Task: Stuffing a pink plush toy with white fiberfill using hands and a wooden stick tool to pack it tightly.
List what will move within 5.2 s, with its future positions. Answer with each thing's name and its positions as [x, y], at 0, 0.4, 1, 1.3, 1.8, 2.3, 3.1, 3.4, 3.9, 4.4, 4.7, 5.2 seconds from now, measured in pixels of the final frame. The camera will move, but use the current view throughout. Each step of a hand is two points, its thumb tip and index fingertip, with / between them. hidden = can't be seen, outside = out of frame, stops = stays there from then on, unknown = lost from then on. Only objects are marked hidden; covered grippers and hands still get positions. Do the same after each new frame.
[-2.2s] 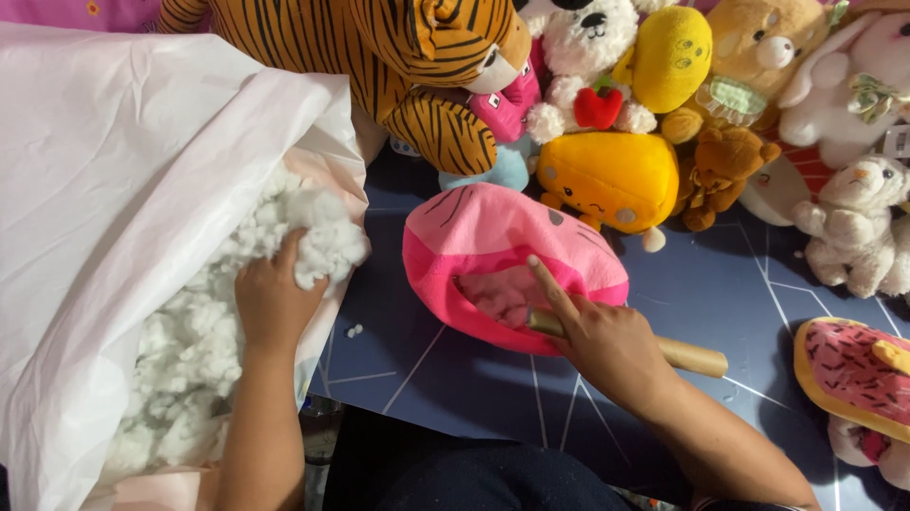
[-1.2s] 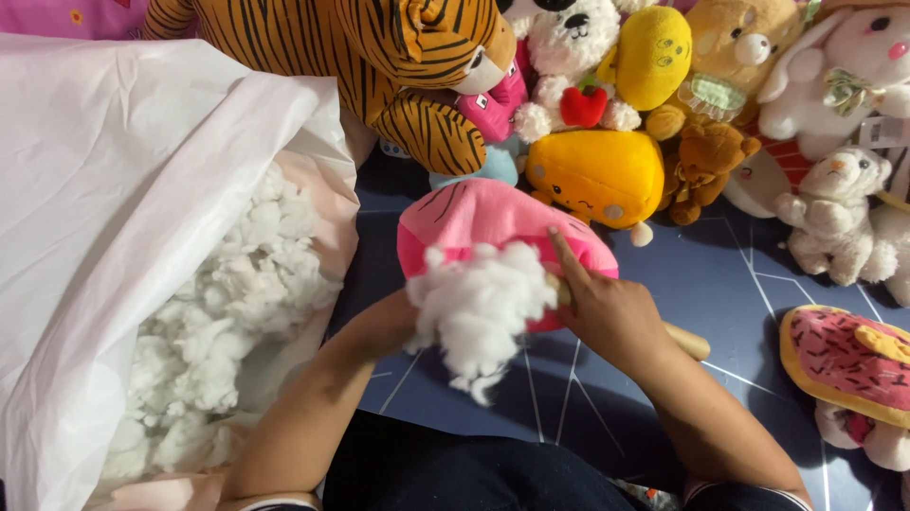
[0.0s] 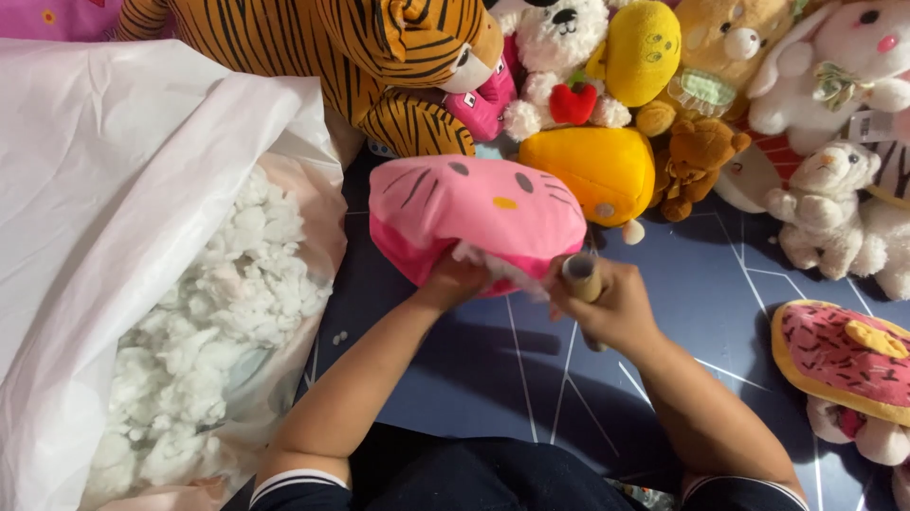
pink cat-face plush shell: [476, 220] [462, 264] [472, 263] [472, 264] [489, 264] [526, 281] [550, 297] [555, 296] [537, 293] [540, 297] [534, 296] [516, 294]
wooden stuffing stick: [587, 301] [621, 328] [570, 281] [593, 297] [628, 303] [677, 296] [689, 294] [833, 304] [584, 279] [565, 316] [578, 322] [606, 309]
clump of white fiberfill: [500, 268] [496, 303] [487, 273] [492, 268] [502, 271] [562, 282] [562, 282] [562, 282] hidden hidden hidden hidden
left hand: [523, 282]/[509, 264] [490, 306]/[463, 277] [489, 278]/[467, 289] [465, 281]/[463, 280] [458, 292]/[479, 279] [510, 339]/[492, 291] [495, 309]/[483, 285] [502, 319]/[478, 297] [485, 313]/[471, 242] [489, 308]/[468, 276] [476, 295]/[449, 284] [485, 312]/[462, 272]
right hand: [548, 293]/[548, 290] [595, 286]/[593, 281] [548, 273]/[548, 258] [545, 282]/[539, 268] [561, 298]/[544, 269] [598, 280]/[597, 258] [617, 323]/[593, 268] outside [562, 291]/[566, 294] [558, 323]/[567, 299] [571, 320]/[563, 318] [598, 300]/[598, 297]

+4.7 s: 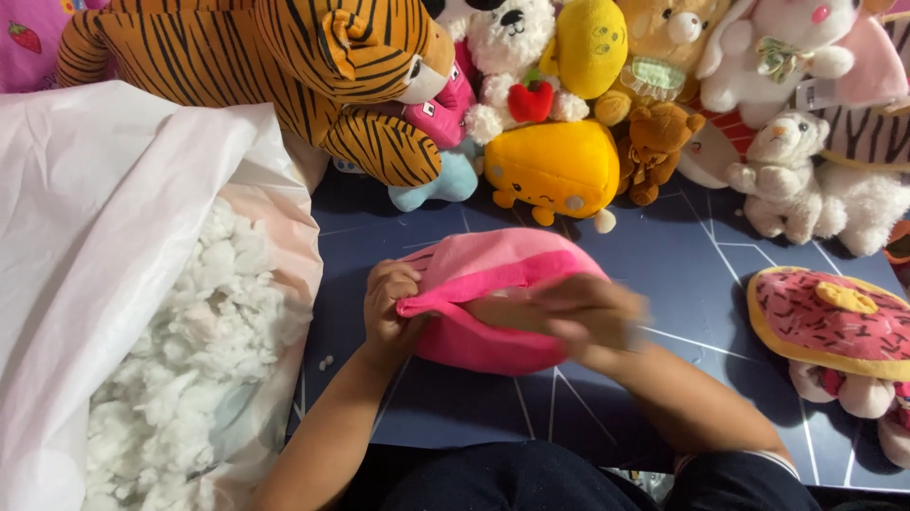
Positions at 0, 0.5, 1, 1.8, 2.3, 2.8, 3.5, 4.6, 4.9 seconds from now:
pink cat-face plush shell: [503, 299] [488, 299] [499, 293] [499, 301] [491, 297] [485, 300] [497, 304] [492, 305] [480, 305]
wooden stuffing stick: [547, 321] [574, 304] [605, 290] [521, 310] [544, 293] [541, 271] [617, 307] [612, 321] [543, 271]
left hand: [446, 305]/[419, 297] [459, 320]/[433, 282] [410, 328]/[423, 333] [476, 348]/[433, 318] [462, 331]/[417, 330] [457, 328]/[415, 325] [460, 328]/[416, 321] [463, 340]/[411, 333] [453, 343]/[412, 335]
right hand: [540, 320]/[533, 318] [564, 296]/[565, 292] [576, 268]/[577, 286] [496, 306]/[499, 315] [514, 289]/[534, 308] [515, 283]/[530, 264] [578, 293]/[593, 298] [593, 322]/[592, 308] [518, 280]/[538, 270]

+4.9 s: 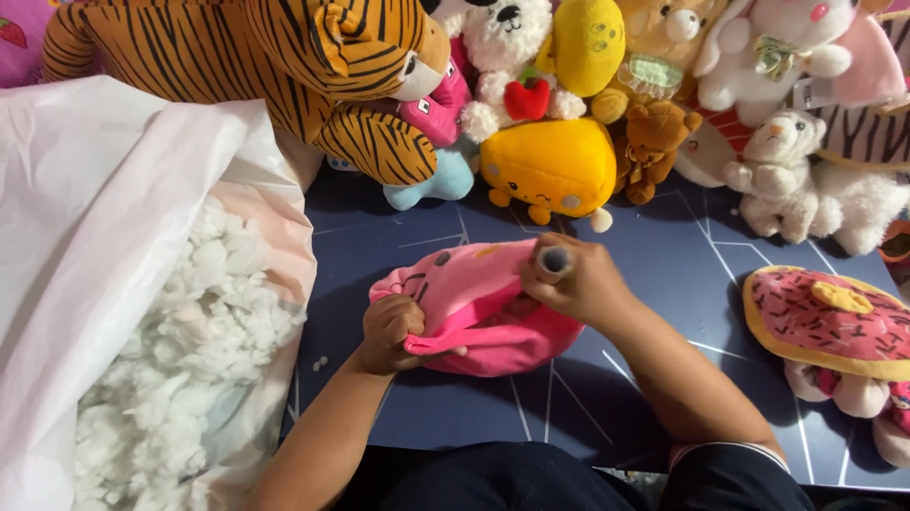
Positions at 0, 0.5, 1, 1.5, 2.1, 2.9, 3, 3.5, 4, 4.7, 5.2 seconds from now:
wooden stuffing stick: [543, 274] [578, 260] [506, 331] [537, 304] [567, 294] [590, 351] [524, 337] [550, 299] [562, 278] [650, 339] [584, 338]
right hand: [519, 282]/[539, 273] [545, 263]/[574, 269] [478, 345]/[489, 342] [507, 305]/[530, 320] [538, 287]/[564, 299] [575, 357]/[576, 344] [490, 340]/[507, 342] [510, 295]/[519, 289] [530, 276]/[546, 271] [639, 328]/[643, 332] [571, 348]/[565, 330]

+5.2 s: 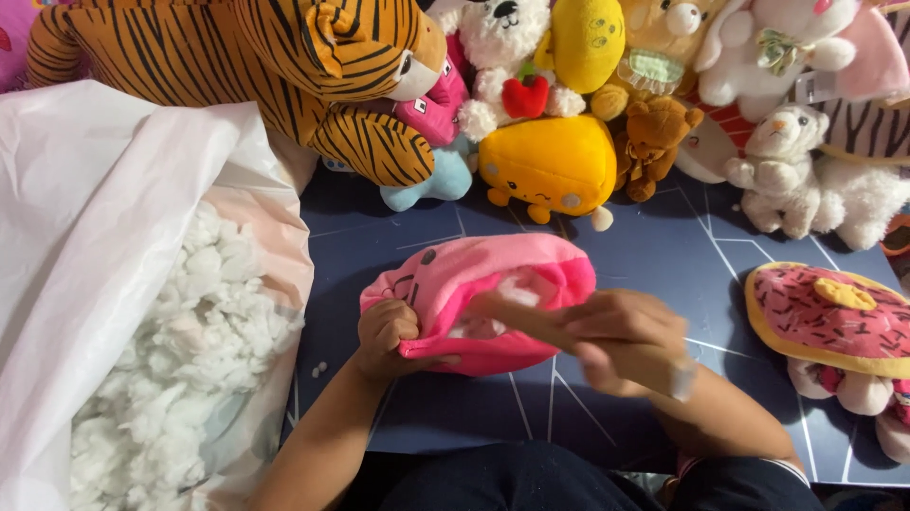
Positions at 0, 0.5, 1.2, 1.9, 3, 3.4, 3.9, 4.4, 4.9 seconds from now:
pink cat-face plush shell: [481, 302] [482, 306] [480, 301] [475, 305] [479, 308] [477, 304] [479, 301] [477, 302] [494, 290]
wooden stuffing stick: [583, 342] [633, 315] [508, 339] [576, 317] [560, 351] [580, 337] [664, 334] [628, 275] [662, 242]
left hand: [463, 354]/[408, 342] [462, 357]/[408, 342] [462, 353]/[410, 343] [461, 354]/[408, 344] [460, 358]/[409, 348] [455, 356]/[408, 346] [460, 352]/[409, 338] [441, 363]/[410, 335] [425, 257]/[391, 258]
right hand: [570, 353]/[564, 334] [615, 305]/[613, 313] [472, 349]/[483, 342] [552, 309]/[566, 311] [552, 354]/[544, 352] [564, 338]/[559, 334] [657, 333]/[651, 329] [559, 267]/[558, 250] [592, 236]/[603, 242]

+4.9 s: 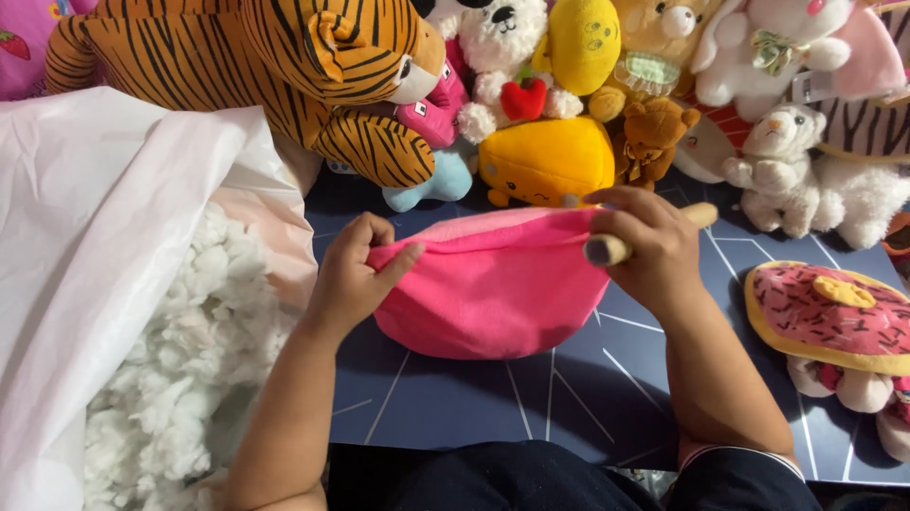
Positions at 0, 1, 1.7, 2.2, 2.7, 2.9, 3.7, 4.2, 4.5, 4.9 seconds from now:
pink cat-face plush shell: [488, 281] [473, 267] [465, 265] [466, 266] [470, 261] [474, 258] [475, 248] stops
wooden stuffing stick: [651, 233] [581, 289] [564, 284] [565, 285] [565, 280] [567, 276] [574, 285] [565, 285] [572, 275] [571, 277]
clump of white fiberfill: hidden hidden [218, 323] [227, 321] [213, 330] [214, 330] [473, 269] [476, 274] [487, 268] [480, 270]
left hand: [420, 249]/[387, 251] [422, 316]/[415, 262] [272, 336]/[217, 313] [241, 310]/[221, 318] [324, 339]/[283, 327] [384, 328]/[352, 322] [514, 262]/[506, 249] [525, 256]/[513, 211] [470, 257]/[472, 234] [437, 294]/[451, 274]
right hand: [584, 228]/[594, 233] [526, 295]/[492, 260] [522, 303]/[479, 256] [520, 300]/[477, 259] [525, 295]/[482, 248] [530, 288]/[488, 238] [555, 296]/[521, 237] [536, 304]/[506, 251] [538, 289]/[523, 255] [551, 287]/[511, 218]

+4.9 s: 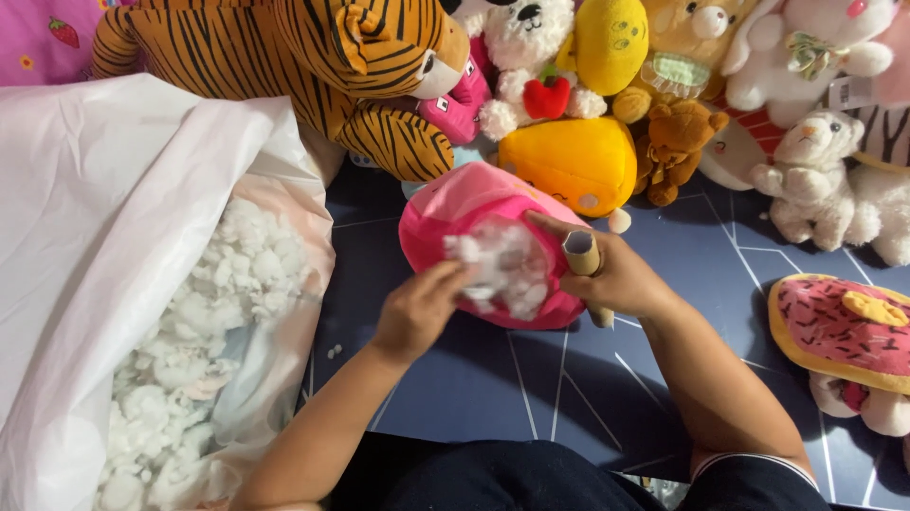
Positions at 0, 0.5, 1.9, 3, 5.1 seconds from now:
wooden stuffing stick: [590, 280] [602, 260] [669, 308] [611, 322] [582, 285]
left hand: [454, 291]/[469, 272] [475, 255]/[486, 222] [471, 315]/[449, 284] [451, 326]/[429, 262] unknown
right hand: [570, 289]/[532, 218] [582, 282]/[552, 225] [606, 311]/[620, 264] [601, 320]/[610, 313] [563, 280]/[573, 282]

